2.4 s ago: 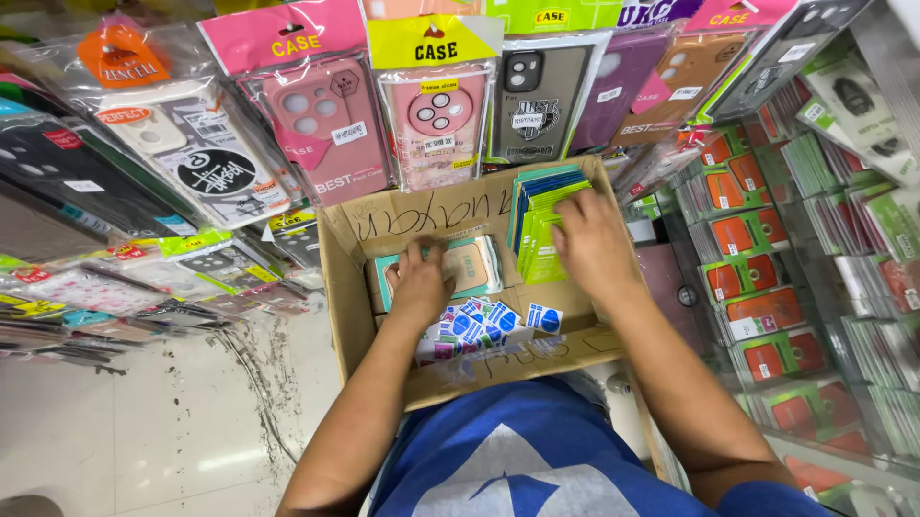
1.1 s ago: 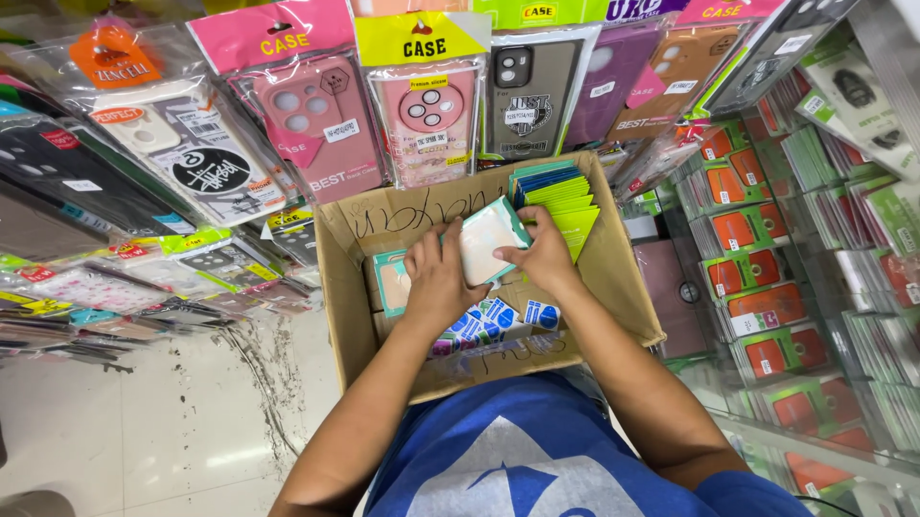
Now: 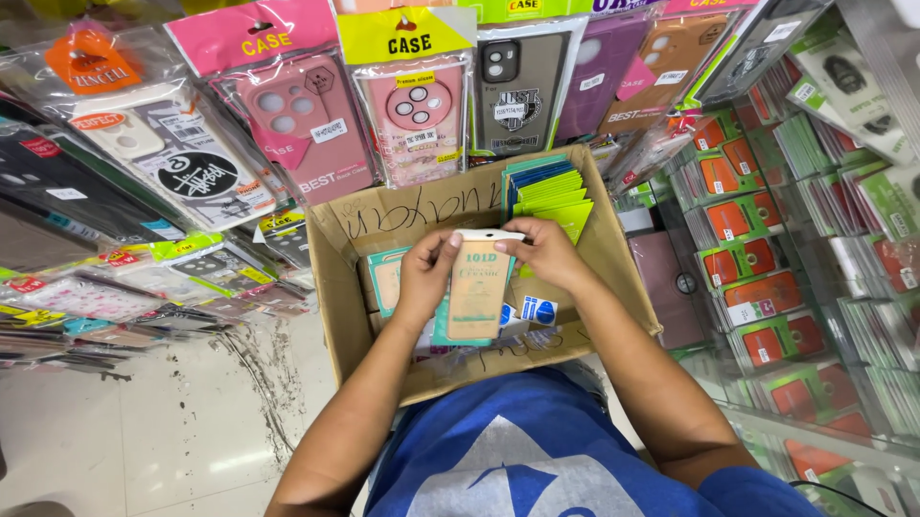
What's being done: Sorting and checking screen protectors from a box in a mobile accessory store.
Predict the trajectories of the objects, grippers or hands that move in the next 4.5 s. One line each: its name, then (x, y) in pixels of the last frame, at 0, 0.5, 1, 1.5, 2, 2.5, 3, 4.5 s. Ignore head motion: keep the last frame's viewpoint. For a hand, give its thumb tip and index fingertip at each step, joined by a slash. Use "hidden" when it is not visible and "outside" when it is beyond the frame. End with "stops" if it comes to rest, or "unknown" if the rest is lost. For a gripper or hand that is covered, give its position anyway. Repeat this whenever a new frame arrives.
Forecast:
teal screen protector sleeve: (471, 290) (453, 287) (460, 294) (463, 296) (465, 244) (473, 248) (454, 244) (450, 247)
tan screen protector: (476, 292) (495, 258) (525, 195) (482, 239) (487, 222) (484, 239) hidden hidden
left hand: (457, 239)/(463, 237) (429, 228)/(442, 236) (444, 235)/(459, 239) (450, 240)/(462, 240) (481, 280)/(431, 208) (481, 284)/(453, 214) (462, 280)/(428, 212) (468, 286)/(426, 211)
right hand: (498, 246)/(497, 240) (524, 231)/(528, 216) (568, 183)/(581, 169) (506, 235)/(507, 210) (502, 234)/(512, 209) (499, 232)/(497, 206) (506, 278)/(506, 268) (507, 310)/(485, 295)

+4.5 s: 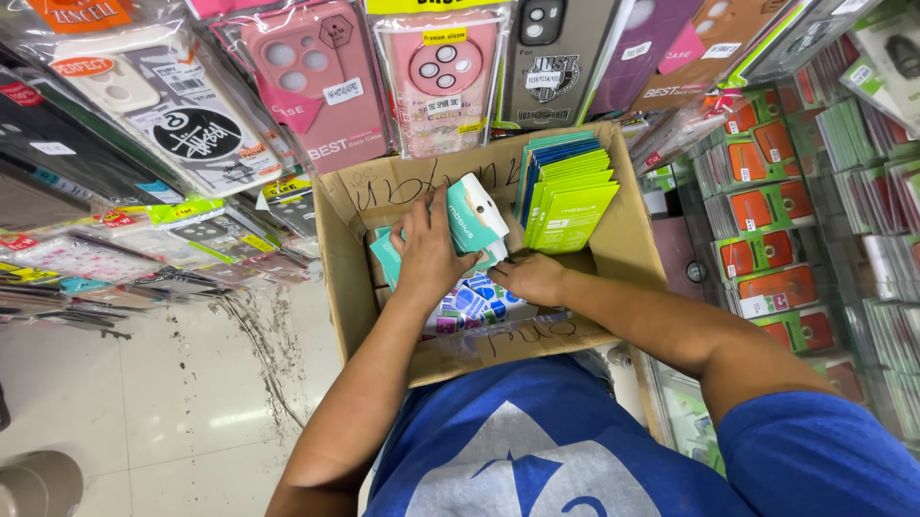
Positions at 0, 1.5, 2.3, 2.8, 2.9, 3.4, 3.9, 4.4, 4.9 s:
teal screen protector sleeve: (464, 221) (480, 217) (476, 221) (477, 220) (479, 220) (485, 221) (485, 222) (492, 219) (513, 222)
blue and white wipe packet: hidden (510, 188) (495, 210) (493, 209) hidden hidden hidden hidden hidden
left hand: (480, 263)/(440, 183) (482, 253)/(452, 184) (482, 254)/(448, 184) (486, 258)/(448, 183) (490, 259)/(449, 183) (493, 261)/(454, 181) (493, 264)/(459, 182) (498, 260)/(466, 183) (515, 263)/(468, 182)
right hand: (515, 289)/(494, 273) (511, 196)/(521, 180) (496, 215)/(495, 198) (497, 217)/(491, 192) (519, 192)/(521, 172) (496, 224)/(498, 211) (491, 224)/(504, 201) (498, 218)/(509, 199) (530, 213)/(524, 189)

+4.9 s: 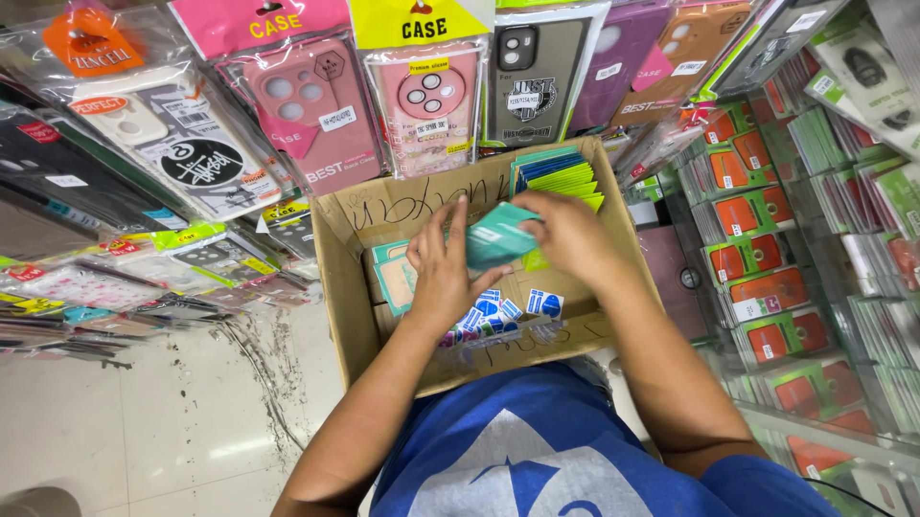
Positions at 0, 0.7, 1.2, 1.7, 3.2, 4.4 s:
teal screen protector sleeve: (499, 237) (576, 240) (579, 233) stops
teal screen protector sleeve: (398, 274) (398, 274) (452, 262) (500, 273) (496, 296) (502, 237)
tan screen protector: (401, 276) (401, 276) (457, 260) (485, 272) (504, 228) hidden
left hand: (509, 275)/(460, 199) (454, 278)/(444, 234) (450, 298)/(437, 239) (486, 262)/(486, 250) (484, 211)/(471, 168) (474, 231)/(478, 216)
right hand: (522, 226)/(514, 203) (525, 234)/(525, 218) (504, 245)/(491, 222) (529, 209)/(528, 207) (531, 220)/(517, 223) (484, 282)/(534, 190)

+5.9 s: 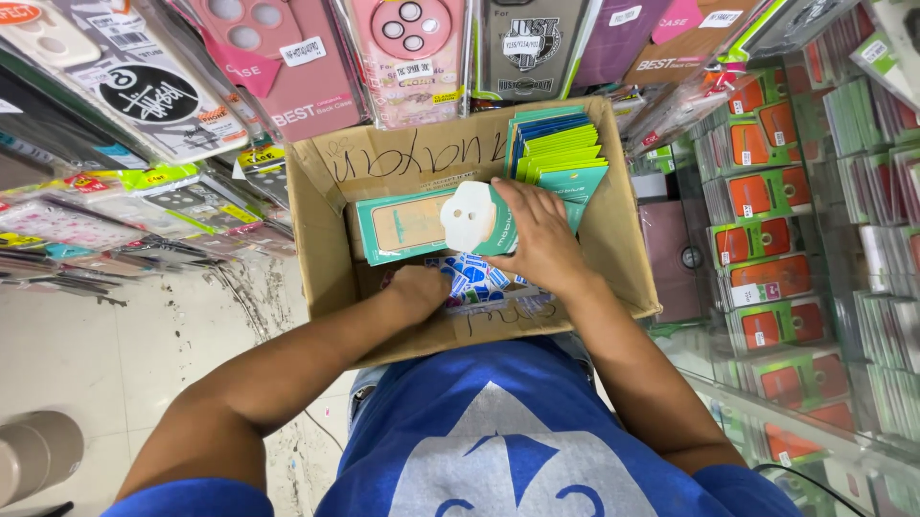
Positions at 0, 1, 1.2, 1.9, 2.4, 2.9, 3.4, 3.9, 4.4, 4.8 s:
teal screen protector sleeve: (497, 223) (497, 230) (496, 231) (478, 231) (475, 229) stops
left hand: (436, 300)/(438, 291) (447, 274)/(454, 261) (448, 276)/(452, 262) (460, 204)/(449, 186) (474, 205)/(465, 187) (459, 202)/(451, 193) (484, 228)/(464, 212) stops
right hand: (487, 260)/(498, 179) (490, 264)/(499, 183) (490, 266)/(500, 181) (486, 267)/(496, 180) (484, 267)/(498, 179) (484, 267)/(501, 191) (485, 271)/(486, 206) (480, 270)/(493, 187) stops

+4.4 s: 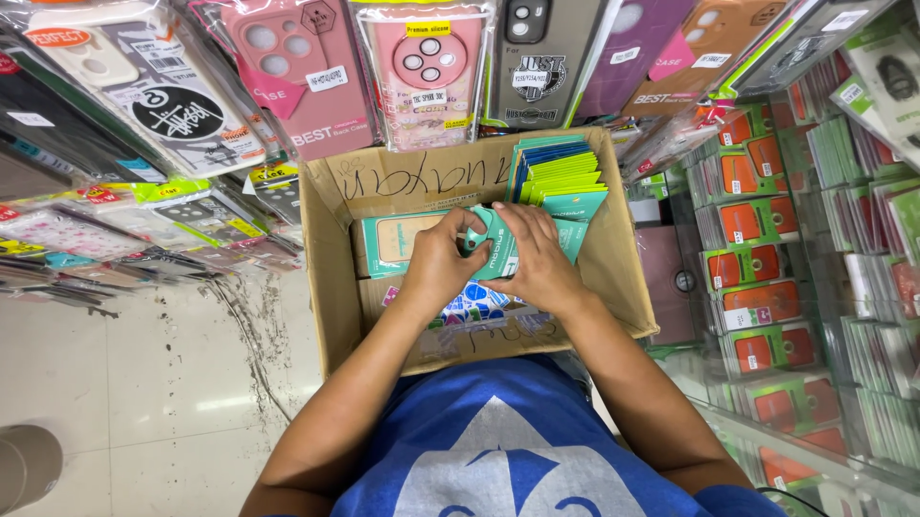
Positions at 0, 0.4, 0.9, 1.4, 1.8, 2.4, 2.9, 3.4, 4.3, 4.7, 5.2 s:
teal screen protector sleeve: (503, 244) (501, 245) (498, 249) (542, 234) (567, 220) stops
teal screen protector sleeve: (401, 241) (401, 241) (401, 241) (401, 241) (401, 241) (418, 249) (472, 258) (456, 290) (448, 292) (457, 292) (459, 259)
tan screen protector: (401, 238) (401, 238) (401, 238) (401, 238) (401, 238) (437, 241) (445, 224) (465, 178) (475, 202) (456, 231) (424, 177)
left hand: (488, 245)/(475, 228) (490, 242)/(473, 226) (484, 252)/(476, 237) (436, 245)/(435, 220) (424, 256)/(418, 228) (428, 255)/(421, 209) (448, 225)/(446, 217) (472, 176)/(465, 159) (476, 204)/(467, 181) (472, 183)/(464, 175) (437, 155)/(427, 153)
right hand: (483, 285)/(500, 205) (482, 288)/(500, 205) (485, 278)/(495, 209) (581, 222)/(587, 204) (477, 247)/(480, 208) (486, 220)/(483, 196) (525, 196)/(520, 198) (517, 216)/(500, 206) (517, 200)/(502, 190) (512, 213)/(497, 211) (507, 205)/(523, 155)

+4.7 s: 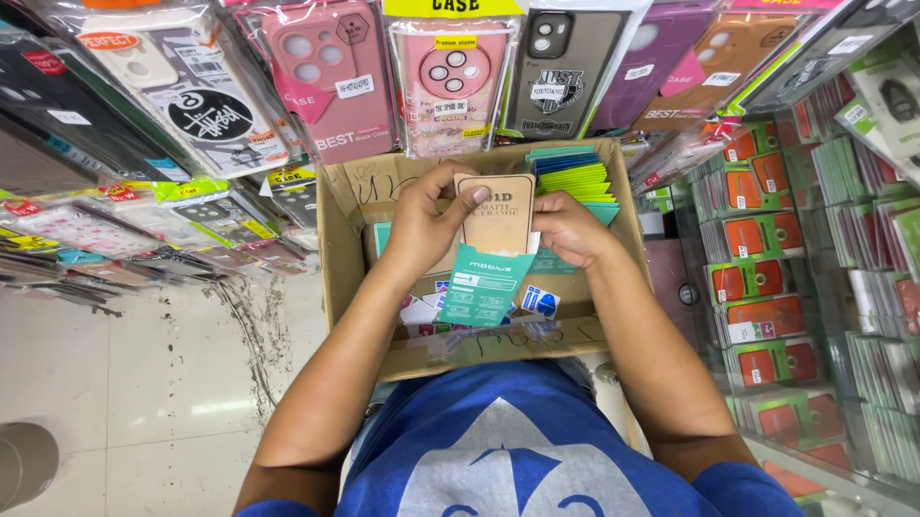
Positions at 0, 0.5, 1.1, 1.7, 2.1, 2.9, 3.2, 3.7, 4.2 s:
teal screen protector sleeve: (486, 280) (497, 249) (498, 225) (498, 215) (493, 213) (520, 217) stops
tan screen protector: (496, 217) (460, 168) (459, 179) (478, 198) (480, 202) hidden hidden hidden hidden
green, pink and white wipe packet: hidden hidden hidden hidden hidden hidden hidden (450, 256) (475, 198)
left hand: (485, 190)/(477, 182) (451, 162)/(442, 161) (456, 200)/(443, 197) (461, 226)/(465, 211) (470, 225)/(467, 199) (448, 309)/(461, 291) (450, 292)/(456, 290) (442, 244)/(438, 237) (460, 204)/(447, 207)
right hand: (520, 222)/(506, 219) (517, 213)/(533, 166) (485, 267)/(525, 180) (491, 257)/(536, 173) (488, 258)/(530, 174) (496, 264)/(536, 187) stops

